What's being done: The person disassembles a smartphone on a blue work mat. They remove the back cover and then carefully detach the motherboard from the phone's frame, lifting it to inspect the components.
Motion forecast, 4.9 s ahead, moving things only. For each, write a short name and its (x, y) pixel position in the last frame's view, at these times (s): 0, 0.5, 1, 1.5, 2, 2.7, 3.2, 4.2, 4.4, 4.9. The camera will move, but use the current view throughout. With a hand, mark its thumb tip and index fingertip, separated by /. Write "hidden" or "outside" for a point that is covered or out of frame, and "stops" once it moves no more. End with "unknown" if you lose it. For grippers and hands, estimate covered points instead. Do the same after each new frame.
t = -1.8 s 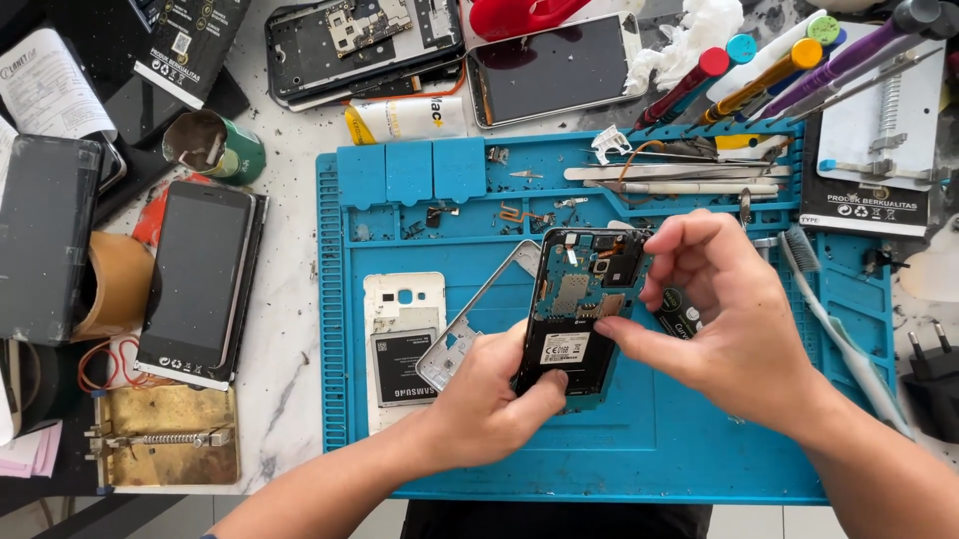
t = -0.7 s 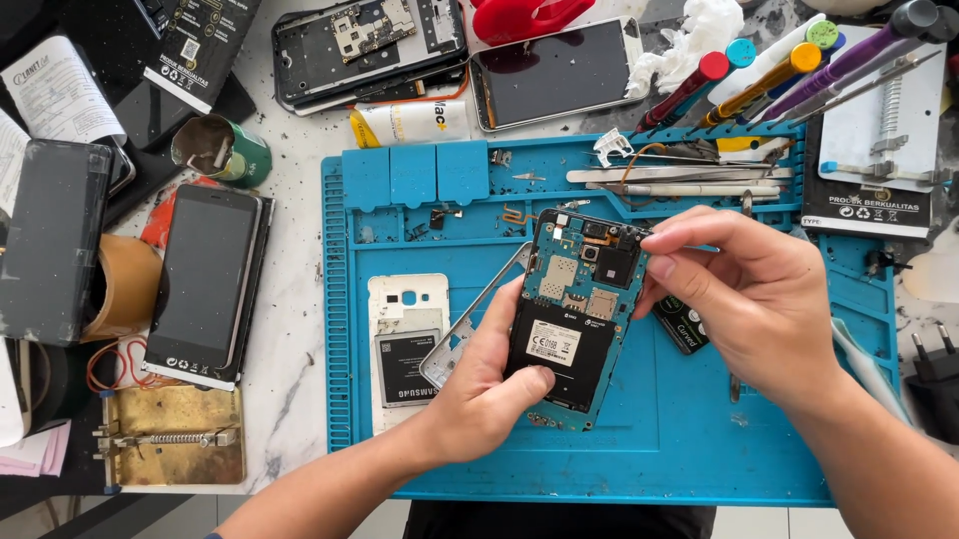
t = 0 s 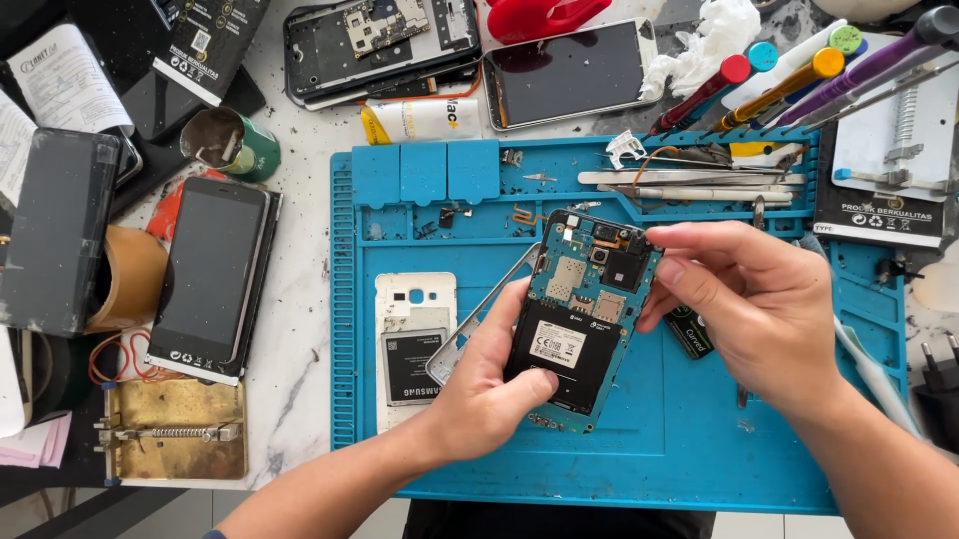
black smartphone chassis: (578, 317) (578, 321) (575, 329) (571, 340) (571, 341) (589, 355) (595, 336) (626, 310) (639, 300) (622, 335)
blue-green phone motherboard: (586, 290) (584, 295) (581, 306) (577, 314) (575, 317) (585, 348) (592, 315) (592, 324) (585, 331) (548, 309)
small square camera module: (599, 256) (598, 260) (592, 275) (595, 278) (593, 283) hidden hidden hidden hidden hidden
left hand: (557, 372)/(569, 285) (569, 374)/(568, 288) (604, 415)/(573, 272) (581, 401)/(579, 282) (579, 405)/(571, 278) (567, 453)/(561, 284) (558, 410)/(570, 266) (602, 375)/(564, 289) (594, 383)/(561, 290) (493, 324)/(605, 324)
right hand: (666, 268)/(652, 236) (668, 277)/(660, 248) (655, 302)/(655, 276) (655, 312)/(648, 279) (631, 352)/(650, 293) (612, 353)/(681, 308) (633, 314)/(659, 274) (634, 301)/(650, 255) (651, 285)/(671, 243) (630, 289)/(611, 263)

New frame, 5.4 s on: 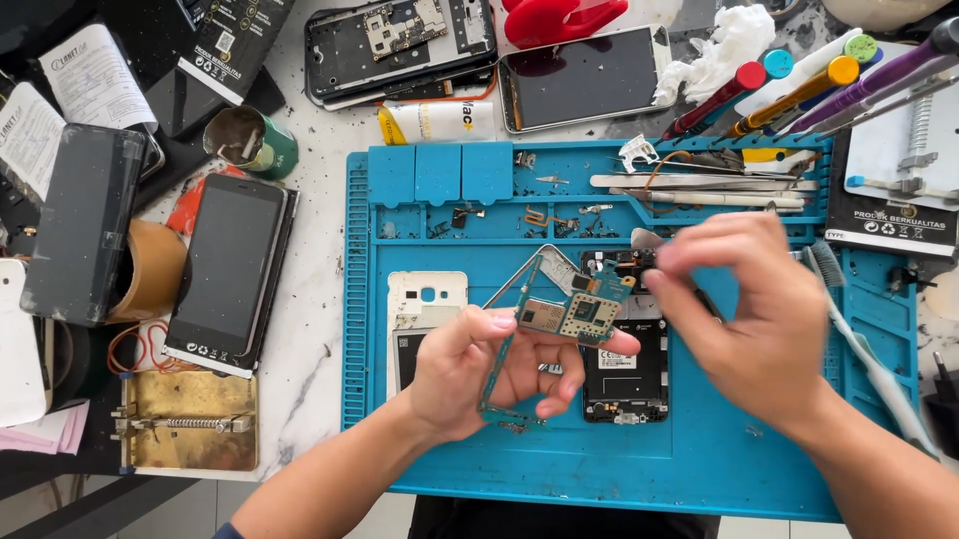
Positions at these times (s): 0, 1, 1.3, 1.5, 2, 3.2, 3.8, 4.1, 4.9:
blue-green phone motherboard: (569, 316) (593, 335) (599, 342) (600, 340) (600, 337) (596, 346) (596, 356) (597, 366) (603, 376)
small square camera module: hidden (616, 304) (621, 314) (622, 314) hidden (660, 329) (657, 333) stops
left hand: (519, 316)/(620, 315) (562, 356)/(628, 354) (567, 376)/(617, 325) (567, 375)/(619, 323) (565, 368)/(617, 319) (532, 360)/(634, 371) (534, 376)/(621, 322) (536, 393)/(611, 352) (545, 417)/(607, 352)
right hand: (645, 276)/(661, 274) (634, 316)/(672, 316) (635, 318)/(669, 320) (636, 316)/(664, 326) (638, 309)/(630, 286) (662, 332)/(662, 315) (662, 338)/(657, 322) stops

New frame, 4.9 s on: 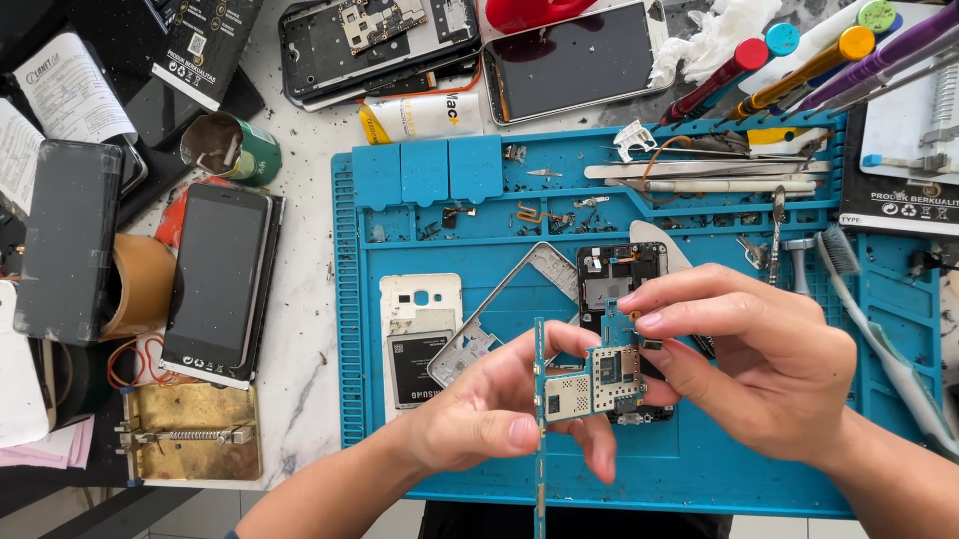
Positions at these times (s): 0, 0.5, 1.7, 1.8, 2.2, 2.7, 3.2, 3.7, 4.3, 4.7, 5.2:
blue-green phone motherboard: (595, 385) (586, 365) (587, 357) (587, 357) (585, 353) (600, 325) (599, 345) (598, 345) (593, 346) (595, 343) (591, 335)
small square camera module: (652, 344) (650, 337) (656, 343) (654, 345) (660, 342) (635, 385) (642, 419) (637, 418) (613, 410) (609, 407) (606, 398)
left hand: (533, 433)/(600, 357) (519, 387)/(597, 350) (516, 375)/(589, 336) (515, 374)/(591, 337) (506, 333)/(597, 320) (551, 379)/(574, 305) (537, 378)/(577, 320) (537, 376)/(580, 319) (538, 375)/(570, 327) (537, 366)/(571, 326) (531, 353)/(566, 320)
right hand: (656, 349)/(650, 329) (654, 342)/(651, 324) (658, 338)/(659, 325) (656, 339)/(657, 326) (661, 344)/(660, 329) (637, 384)/(640, 361) (638, 420)/(645, 406) (631, 424)/(637, 403) (619, 414)/(617, 398) (615, 410)/(613, 394) (613, 401)/(609, 385)

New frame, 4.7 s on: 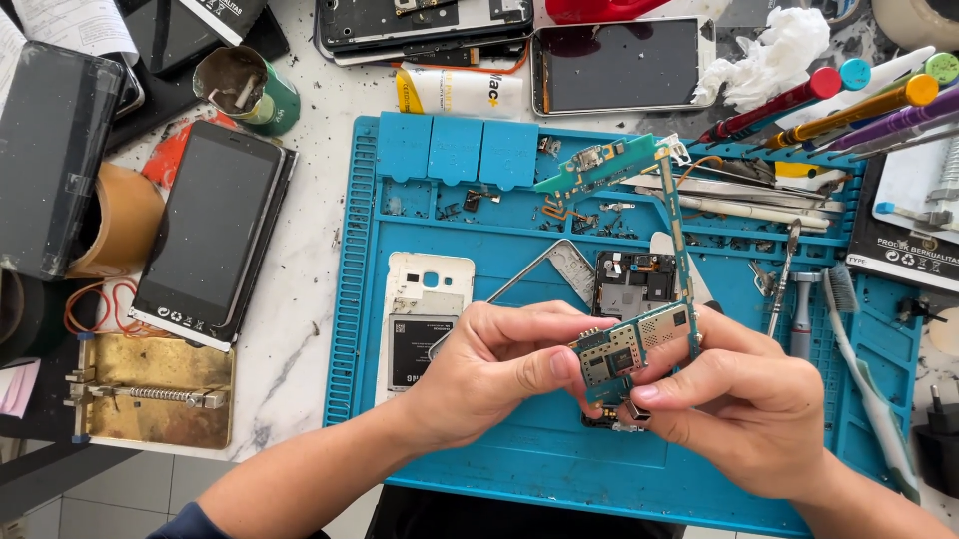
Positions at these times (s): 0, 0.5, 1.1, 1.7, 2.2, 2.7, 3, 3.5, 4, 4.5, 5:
blue-green phone motherboard: (632, 346) (628, 338) (612, 304) (618, 323) (618, 325) (608, 324) (604, 325) (607, 337) (607, 361) (610, 374) (619, 330)
small square camera module: (638, 412) (633, 403) (685, 355) (669, 356) (658, 375) (645, 365) (637, 378) (630, 406) (618, 418) (640, 395) (662, 371)
left hand: (573, 362)/(607, 326) (569, 348)/(605, 319) (555, 315)/(584, 290) (566, 321)/(597, 301) (577, 344)/(595, 305) (577, 340)/(588, 304) (587, 343)/(592, 308) (590, 349)/(608, 309) (586, 357)/(599, 318) (582, 369)/(593, 350) (588, 372)/(610, 293)
right hand: (643, 416)/(645, 400) (638, 407)/(639, 390) (671, 358)/(687, 341) (676, 355)/(683, 354) (668, 394)/(674, 375) (653, 382)/(662, 367) (641, 396)/(649, 381) (643, 435)/(637, 418) (630, 433)/(623, 435) (627, 431)/(646, 412) (667, 374)/(680, 366)

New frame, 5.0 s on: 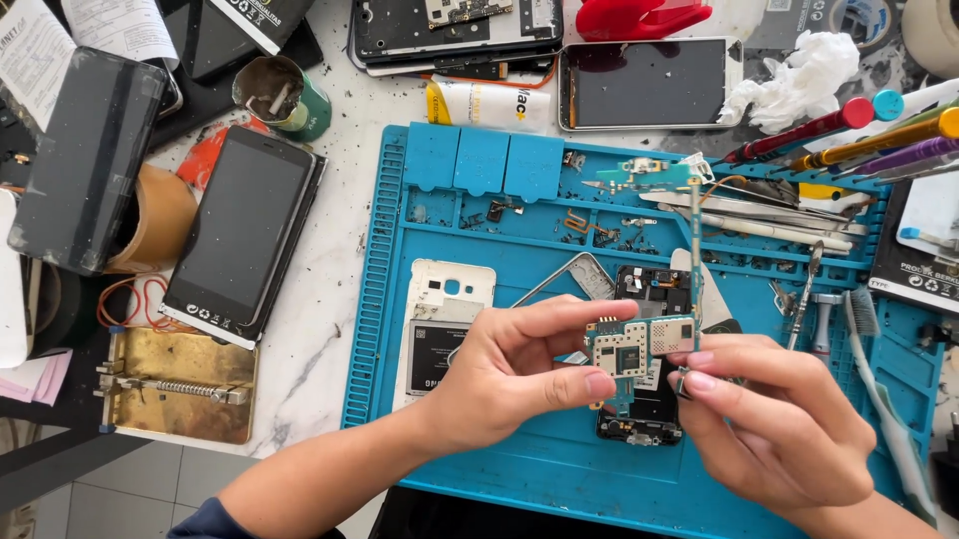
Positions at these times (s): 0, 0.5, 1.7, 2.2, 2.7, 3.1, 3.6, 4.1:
blue-green phone motherboard: (640, 344) (636, 342) (649, 349) (649, 351) (652, 350) (593, 270) (531, 219) (513, 203)
small square camera module: (682, 386) (685, 383) (698, 389) (696, 385) (697, 394) (750, 344) (687, 293) (653, 320)
left hand: (609, 385)/(633, 307) (606, 384)/(630, 306) (601, 365)/(631, 301) (601, 379)/(630, 313) (597, 370)/(636, 312) (546, 294)/(565, 237) (483, 229)/(509, 177) (463, 215)/(485, 159)
right hand: (686, 389)/(700, 382) (686, 385)/(699, 377) (692, 391)/(702, 377) (689, 387)/(700, 376) (692, 400)/(701, 382) (728, 334)/(748, 326) (679, 290)/(683, 270) (650, 308)/(655, 305)

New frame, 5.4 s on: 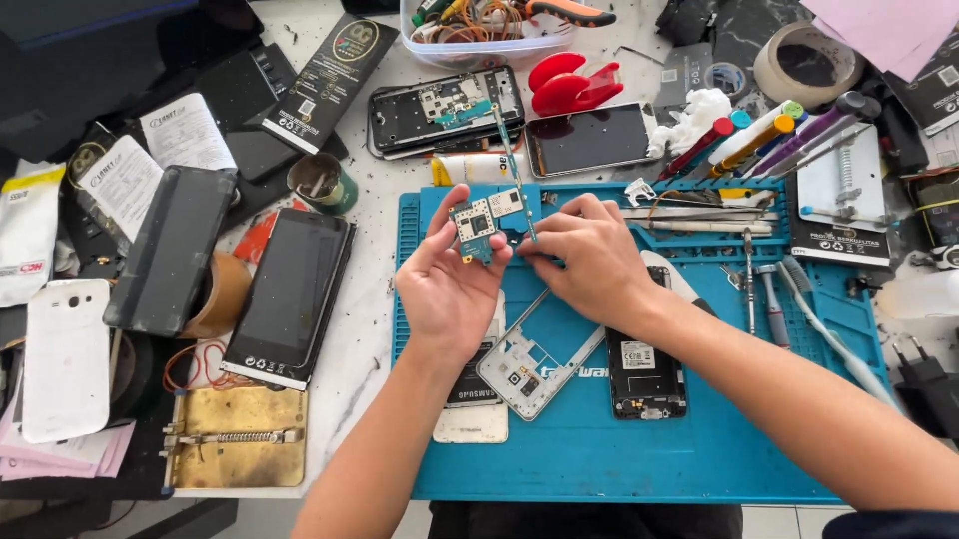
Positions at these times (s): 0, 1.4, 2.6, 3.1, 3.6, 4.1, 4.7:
blue-green phone motherboard: (485, 216) (617, 297) (624, 310) (625, 313) (634, 310) (631, 314) (630, 317)
left hand: (448, 229)/(460, 189) (616, 338)/(613, 272) (629, 367)/(623, 290) (619, 366)/(622, 289) (633, 361)/(632, 289) (635, 363)/(636, 291) (635, 372)/(635, 293)
right hand: (534, 257)/(525, 253) (650, 316)/(635, 299) (655, 349)/(643, 316) (652, 350)/(649, 322) (669, 368)/(650, 344) (662, 365)/(645, 343) (674, 347)/(651, 319)

